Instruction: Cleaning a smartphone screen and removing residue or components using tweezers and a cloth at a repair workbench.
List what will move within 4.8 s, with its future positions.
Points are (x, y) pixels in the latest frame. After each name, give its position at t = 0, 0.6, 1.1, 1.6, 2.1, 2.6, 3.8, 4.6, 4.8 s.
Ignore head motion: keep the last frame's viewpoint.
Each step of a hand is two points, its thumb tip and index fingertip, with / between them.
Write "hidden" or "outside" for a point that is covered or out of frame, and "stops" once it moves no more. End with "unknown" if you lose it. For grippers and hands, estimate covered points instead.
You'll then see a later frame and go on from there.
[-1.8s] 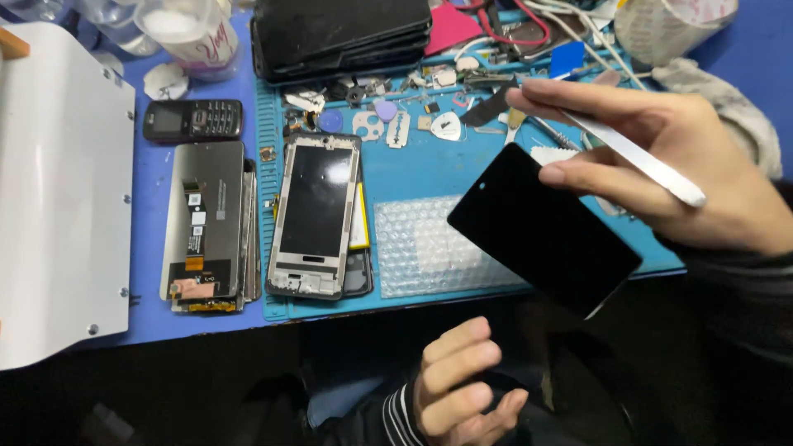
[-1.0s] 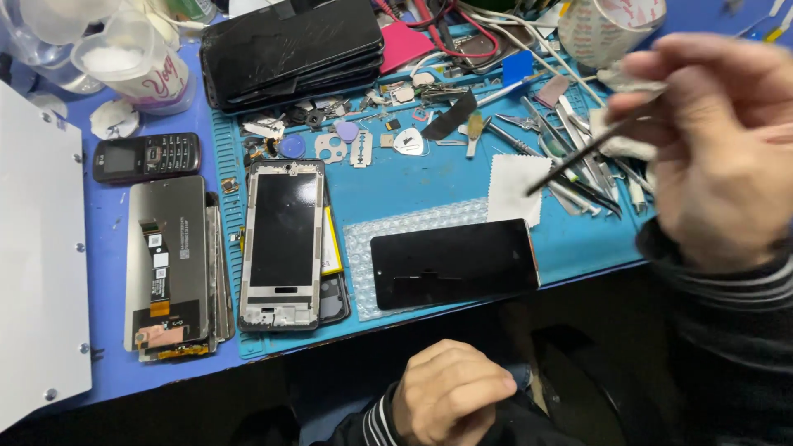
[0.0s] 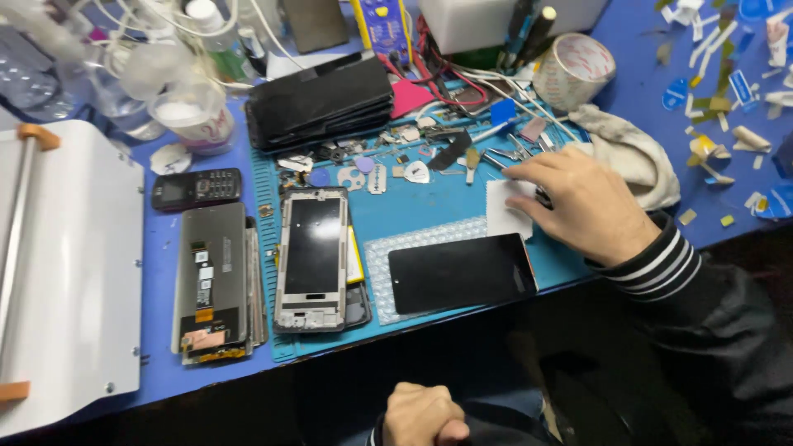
black smartphone display panel: (461, 274) (461, 274) (461, 274) (461, 274) (461, 274) (450, 297) (447, 306) (453, 281) (457, 276)
small white cleaning cloth: (507, 208) (513, 188) (430, 355) (463, 368) (509, 343) (554, 261) (526, 241) (554, 221) (574, 229)
left hand: (474, 425)/(458, 428) (457, 384)/(460, 372) (422, 369)/(432, 356) (441, 376)/(447, 378) (451, 348)/(450, 325) (442, 340)/(417, 237) (416, 353)/(382, 315) (417, 306)/(422, 281) (413, 316)/(432, 282)
right hand: (517, 203)/(511, 175) (529, 185)/(517, 161) (449, 339)/(426, 327) (456, 381)/(455, 368) (523, 336)/(537, 337) (533, 266)/(544, 249) (500, 254)/(536, 229) (539, 224)/(570, 204) (556, 231)/(574, 217)

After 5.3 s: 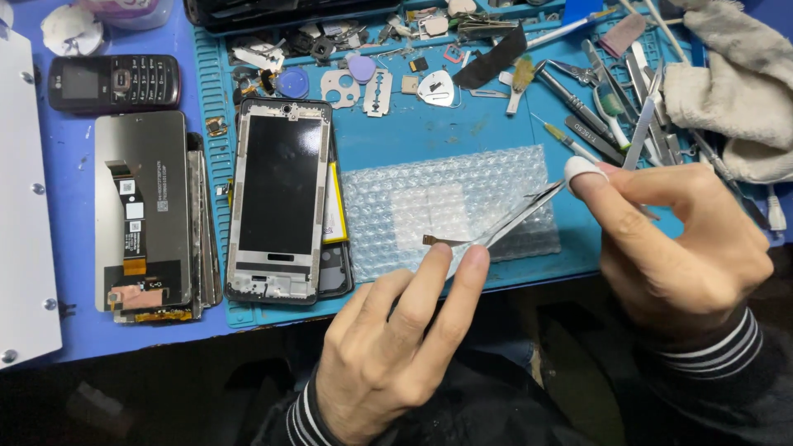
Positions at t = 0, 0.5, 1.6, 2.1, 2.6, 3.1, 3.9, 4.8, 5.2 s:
black smartphone display panel: (492, 238) (498, 236) (513, 241) (505, 244) (496, 236) (486, 243) (454, 226) (495, 270) (558, 218)
small white cleaning cloth: (581, 171) (588, 170) (597, 167) (536, 220) (572, 173) (556, 184) (412, 295) (550, 212) (631, 146)
left hand: (449, 281)/(481, 252) (454, 279)/(480, 257) (458, 286)/(488, 269) (455, 284)/(487, 265) (435, 294)/(423, 306) (430, 303)/(425, 311) (437, 309)/(380, 325) (448, 315)/(343, 334) (625, 345)/(584, 114)
right hand: (583, 192)/(583, 173) (584, 183)/(588, 172) (596, 181)/(603, 178) (527, 240)/(535, 231) (579, 186)/(573, 180) (565, 193)/(553, 186) (424, 307)/(419, 313) (541, 246)/(559, 213) (612, 196)/(624, 144)

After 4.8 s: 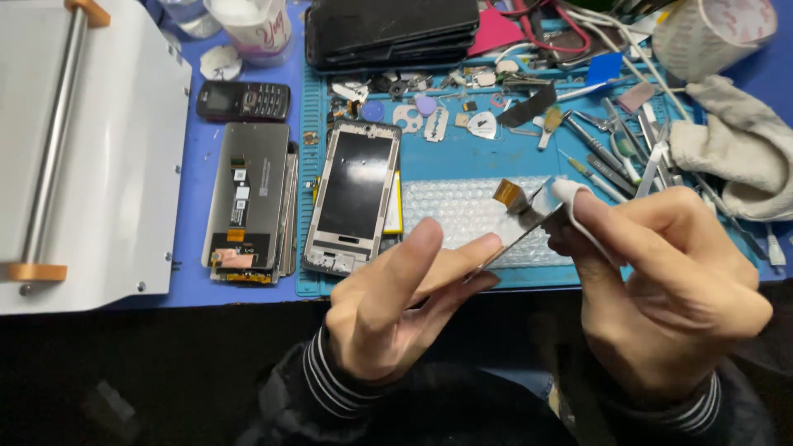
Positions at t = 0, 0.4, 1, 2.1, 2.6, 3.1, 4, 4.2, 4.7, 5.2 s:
black smartphone display panel: (527, 230) (577, 210) (584, 199) (559, 179) (555, 202) (552, 204) (574, 191) (534, 206) (511, 213) (500, 208)
small white cleaning cloth: (570, 198) (632, 156) (620, 143) (548, 208) (578, 156) (590, 144) (639, 180) (586, 188) (571, 175) (519, 210)
left hand: (487, 270)/(427, 232) (626, 286)/(590, 108) (583, 266)/(596, 150) (580, 253)/(598, 120) (571, 276)/(588, 133) (570, 264)/(585, 139) (555, 224)/(551, 174) (503, 216)/(514, 194) (490, 224)/(508, 203) (483, 222)/(497, 201)
right hand: (562, 229)/(576, 196) (619, 195)/(626, 153) (613, 181)/(625, 151) (557, 228)/(555, 228) (589, 184)/(585, 169) (589, 167)/(599, 157) (628, 190)/(634, 165) (587, 213)/(583, 180) (580, 207)/(564, 176) (536, 246)/(518, 219)

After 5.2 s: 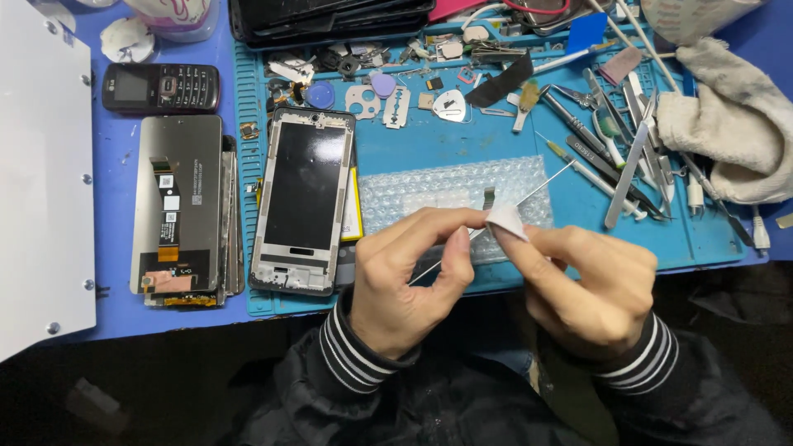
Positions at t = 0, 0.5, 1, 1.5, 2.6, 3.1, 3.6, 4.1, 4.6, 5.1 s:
black smartphone display panel: (486, 225) (486, 222) (476, 232) (481, 245) (484, 239) (487, 228) (495, 224) (492, 223) (496, 208) (589, 157)
small white cleaning cloth: (506, 221) (513, 211) (497, 219) (542, 182) (577, 173) (471, 248) (482, 242) (598, 145) (623, 135) (629, 138)
left hand: (467, 242)/(482, 218) (464, 242)/(476, 221) (454, 250)/(471, 227) (419, 261)/(460, 229) (421, 288)/(450, 250) (422, 286)/(445, 249) (417, 287)/(445, 250) (423, 285)/(449, 246) (437, 249)/(443, 217) (522, 196)/(561, 148)
right hand: (526, 260)/(505, 233) (533, 239)/(507, 214) (520, 258)/(497, 232) (554, 215)/(539, 181) (577, 195)/(564, 173) (490, 271)/(462, 255) (495, 268)/(471, 250) (592, 167)/(586, 146) (604, 163)/(610, 132) (586, 178)/(619, 141)

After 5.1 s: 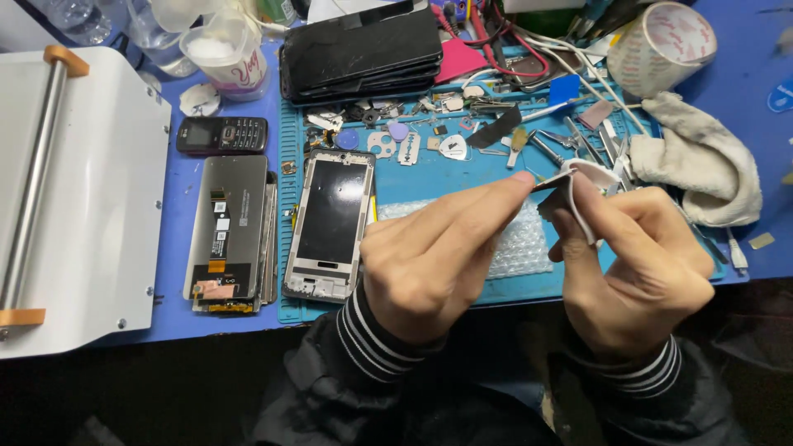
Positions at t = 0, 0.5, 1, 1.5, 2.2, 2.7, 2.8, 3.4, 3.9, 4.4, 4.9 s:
black smartphone display panel: (551, 192) (585, 184) (588, 185) (581, 179) (523, 212) (474, 218) (460, 214) (460, 222) (489, 206) (494, 206) (493, 214)
small white cleaning cloth: (587, 180) (627, 175) (613, 178) (607, 168) (563, 167) (538, 179) (575, 205) (531, 205) (557, 183) (542, 165) (546, 165)
left hand: (499, 220)/(520, 182) (532, 218)/(563, 180) (537, 221)/(571, 182) (530, 219)/(562, 175) (584, 299)/(566, 119) (575, 272)/(486, 137) (574, 259)/(458, 127) (514, 225)/(483, 160) (533, 223)/(541, 159) (527, 208)/(537, 151) (522, 210)/(534, 165)
right hand: (558, 212)/(579, 182) (604, 187)/(617, 187) (610, 189)/(612, 179) (604, 178)/(606, 166) (559, 200)/(554, 168) (535, 207)/(532, 173) (566, 241)/(574, 204) (515, 243)/(518, 215) (543, 212)/(546, 185) (558, 194)/(538, 169) (552, 190)/(540, 170)

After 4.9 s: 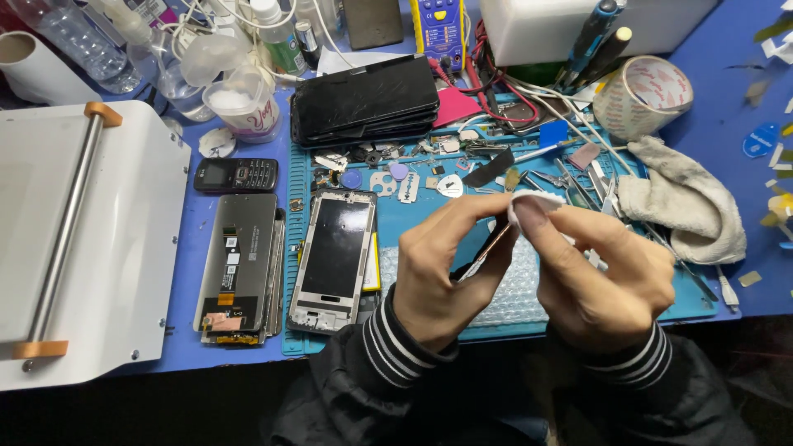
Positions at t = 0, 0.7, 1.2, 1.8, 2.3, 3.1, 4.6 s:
black smartphone display panel: (486, 248) (496, 228) (499, 231) (491, 236) (496, 237) (489, 243) (458, 251)
small white cleaning cloth: (533, 203) (562, 186) (560, 179) (545, 209) (550, 198) (544, 188) (490, 217)
left hand: (513, 244)/(519, 204) (522, 232)/(525, 189) (521, 238)/(529, 190) (521, 240)/(534, 195) (521, 236)/(529, 192) (518, 246)/(520, 196) (446, 249)/(460, 230)
right hand: (540, 226)/(526, 208) (559, 209)/(556, 189) (545, 199)/(558, 189) (541, 222)/(536, 212) (543, 210)/(537, 201) (529, 209)/(532, 197) (480, 249)/(480, 223)

